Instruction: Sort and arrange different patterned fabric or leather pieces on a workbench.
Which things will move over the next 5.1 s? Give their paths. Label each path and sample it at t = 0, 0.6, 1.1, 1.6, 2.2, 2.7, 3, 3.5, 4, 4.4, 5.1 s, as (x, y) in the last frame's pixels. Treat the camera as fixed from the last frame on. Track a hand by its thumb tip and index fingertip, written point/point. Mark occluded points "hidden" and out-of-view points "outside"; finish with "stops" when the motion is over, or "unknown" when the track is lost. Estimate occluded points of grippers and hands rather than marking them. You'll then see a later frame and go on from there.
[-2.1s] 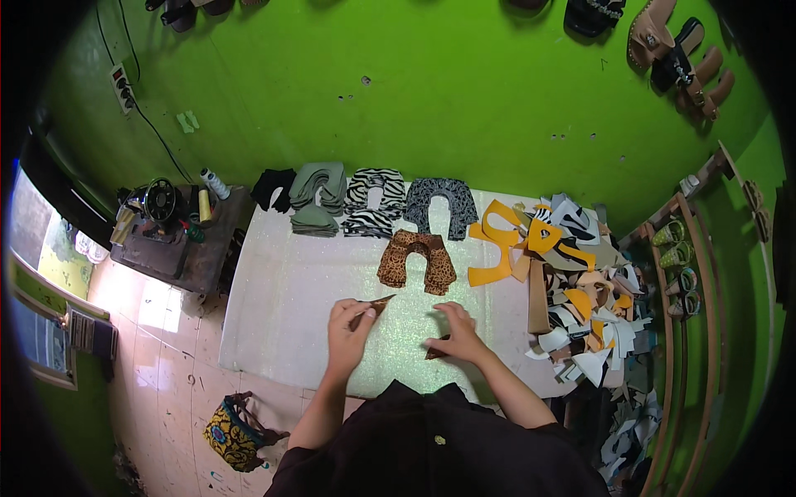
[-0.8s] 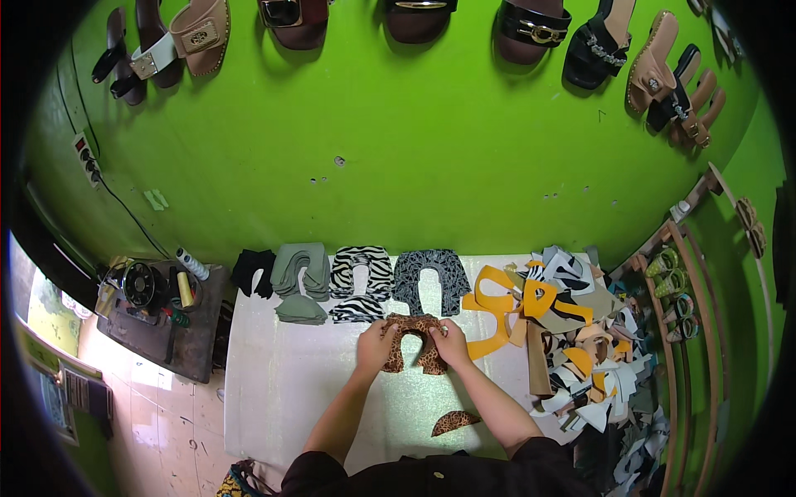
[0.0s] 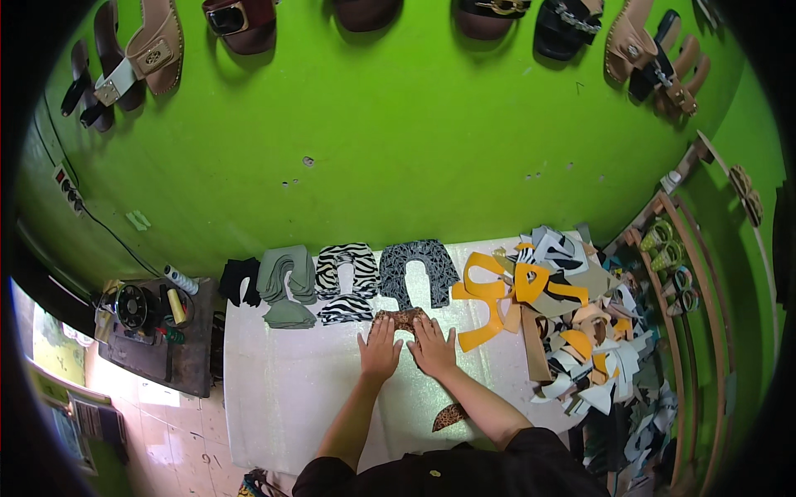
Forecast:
leopard-print half-moon pieces: (449, 415) (452, 411) (450, 410) (462, 417) (470, 417) stops
left hand: (400, 340)/(390, 319) (450, 426)/(445, 403) unknown
right hand: (410, 342)/(418, 321) (462, 424)/(460, 399) (456, 417)/(460, 401) (474, 413)/(480, 390) (541, 356)/(535, 347) (552, 348)/(552, 329) (540, 366)/(536, 345) (578, 316)/(578, 313) (557, 366)/(559, 330) (563, 371)/(554, 333) (575, 323)/(577, 326)

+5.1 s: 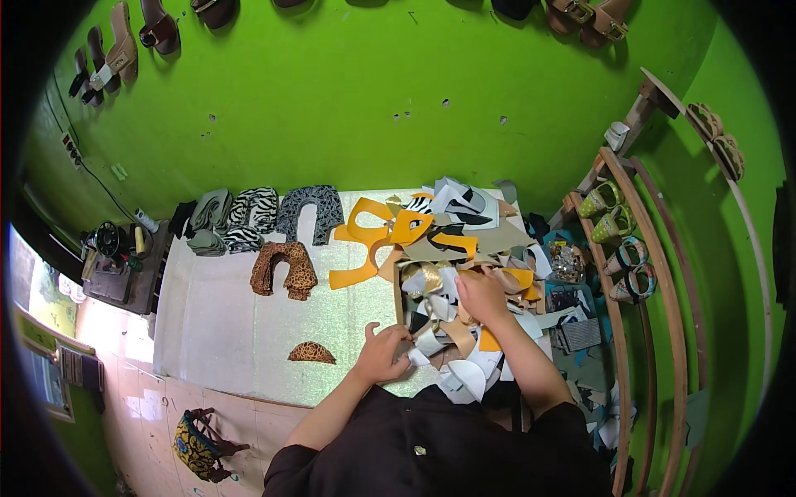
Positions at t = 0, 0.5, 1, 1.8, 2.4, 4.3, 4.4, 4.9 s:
left hand: (406, 358)/(407, 338) (411, 367)/(424, 346) (418, 338)/(413, 339) (447, 326)/(456, 316) (416, 293)/(423, 292) (418, 316)/(434, 311) (401, 319)/(424, 311) (420, 318)/(433, 311)
right hand: (458, 280)/(464, 286) (449, 299)/(448, 290) (452, 340)/(437, 310) (456, 304)/(450, 273) (471, 340)/(465, 304) (504, 329)/(497, 305) (526, 356)/(520, 353) (502, 345)/(505, 344)

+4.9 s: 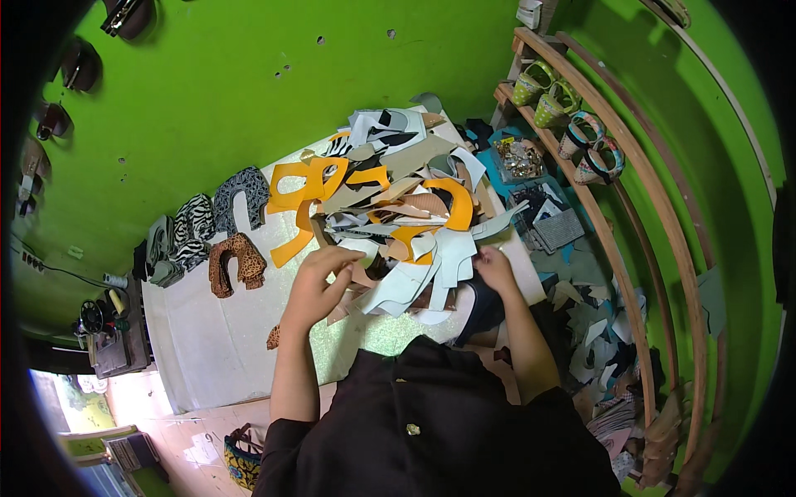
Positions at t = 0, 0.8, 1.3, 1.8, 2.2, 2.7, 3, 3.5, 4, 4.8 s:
leopard-print U-shaped piece: hidden (507, 259) (353, 312) (240, 283) (239, 250) stops
left hand: (347, 267)/(359, 255) (388, 289)/(385, 261) (333, 336)/(335, 332) (216, 297)/(219, 295) (219, 264)/(220, 261) (229, 271)/(217, 255) (239, 271)/(231, 256) (282, 335)/(275, 320) (298, 346)/(288, 323) (278, 335)/(281, 324)
right hand: (469, 262)/(473, 259) (524, 262)/(520, 245) (382, 313)/(366, 276) (266, 274)/(272, 274) (259, 250)/(261, 247) (250, 265)/(244, 243) (245, 274)/(253, 253) (294, 325)/(295, 303) (307, 337)/(307, 325) (294, 330)/(288, 322)

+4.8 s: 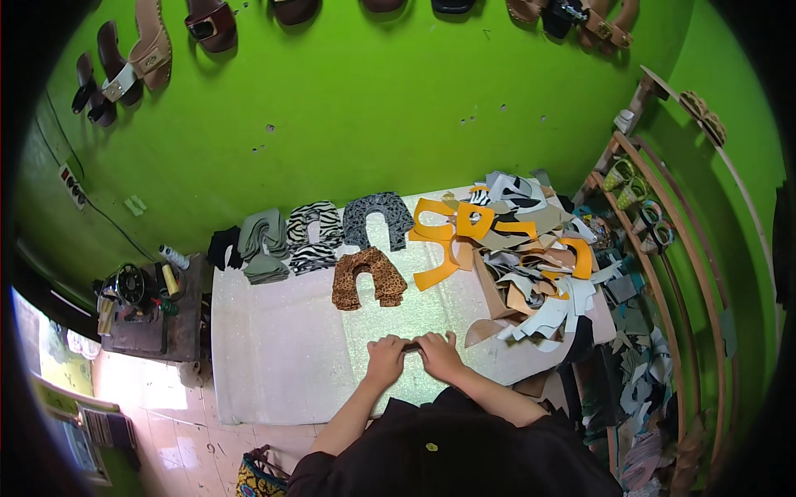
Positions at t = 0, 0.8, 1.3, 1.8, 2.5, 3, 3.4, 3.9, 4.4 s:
leopard-print half-moon pieces: (412, 345) (371, 334) (334, 302) (318, 280) stops
left hand: (403, 353)/(408, 343) (363, 340)/(361, 331) (325, 314)/(321, 304) (314, 287)/(309, 281) (367, 295)/(346, 294) (379, 289)/(358, 287) (378, 291)/(365, 273) (438, 294)/(439, 283) (519, 339)/(538, 317)
right hand: (422, 350)/(416, 342) (393, 311)/(387, 293) (397, 305)/(391, 291) (394, 317)/(391, 294) (384, 296)/(401, 270) (400, 287)/(417, 269) (389, 290)/(394, 267) (463, 313)/(465, 301) (560, 333)/(563, 303)

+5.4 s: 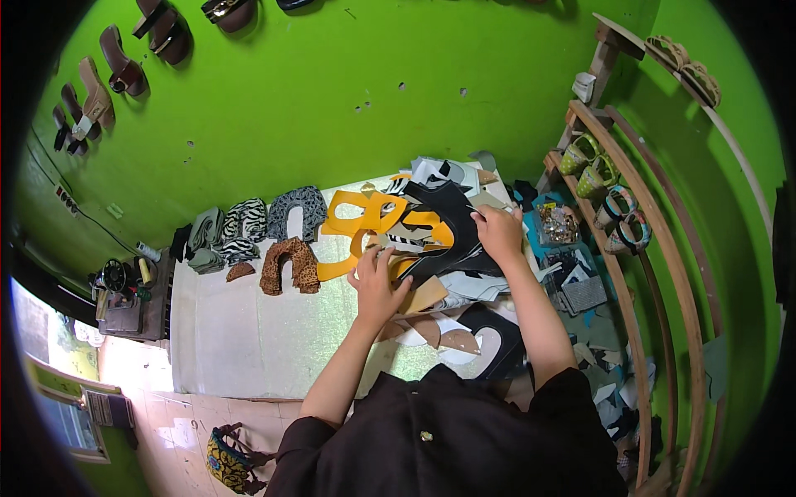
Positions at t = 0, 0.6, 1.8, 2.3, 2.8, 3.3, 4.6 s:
bundle of black U-shaped leather pieces: (458, 227) (458, 273) (275, 294) (276, 361) (283, 328) (297, 336) (326, 341)
left hand: (409, 281)/(391, 250) (441, 278)/(434, 255) (287, 288)/(285, 285) (305, 355)/(282, 357) (301, 349)/(287, 345) (320, 346)/(291, 325) (326, 351)/(314, 332)
right hand: (474, 215)/(480, 216) (474, 283)/(476, 237) (374, 287)/(390, 234) (343, 350)/(336, 341) (348, 332)/(349, 311) (350, 346)/(344, 309) (354, 353)/(353, 347)

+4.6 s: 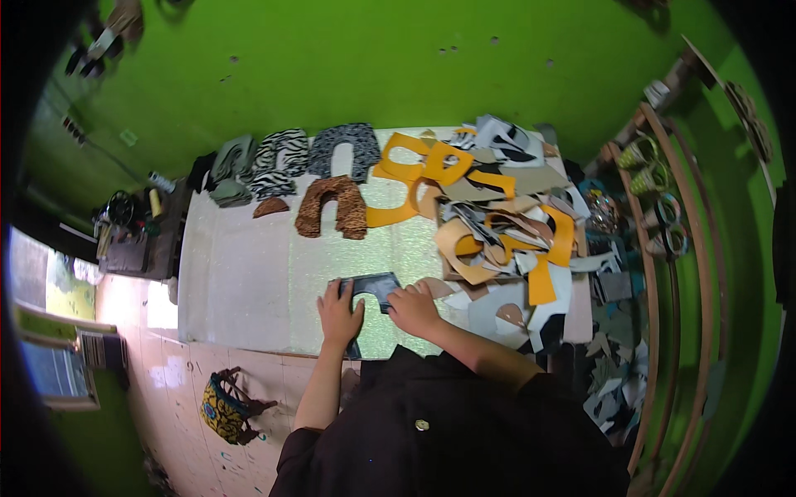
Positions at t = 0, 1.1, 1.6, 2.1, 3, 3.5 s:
black U-shaped leather piece: (551, 333) (539, 329) (541, 329) (549, 328) (617, 262) (481, 334)
black U-shaped piece with grey backing: (495, 302) (489, 302) (495, 300) (454, 308) (413, 260) (400, 296)
left hand: (362, 304)/(351, 282) (480, 325)/(478, 291) (459, 314)/(462, 301) (421, 306)/(433, 299) (402, 274)/(397, 255) (390, 295)/(389, 282)
right hand: (393, 310)/(393, 303) (544, 332)/(557, 329) (562, 306)/(563, 300) (551, 312)/(565, 298) (650, 277)/(650, 267) (511, 321)/(499, 312)

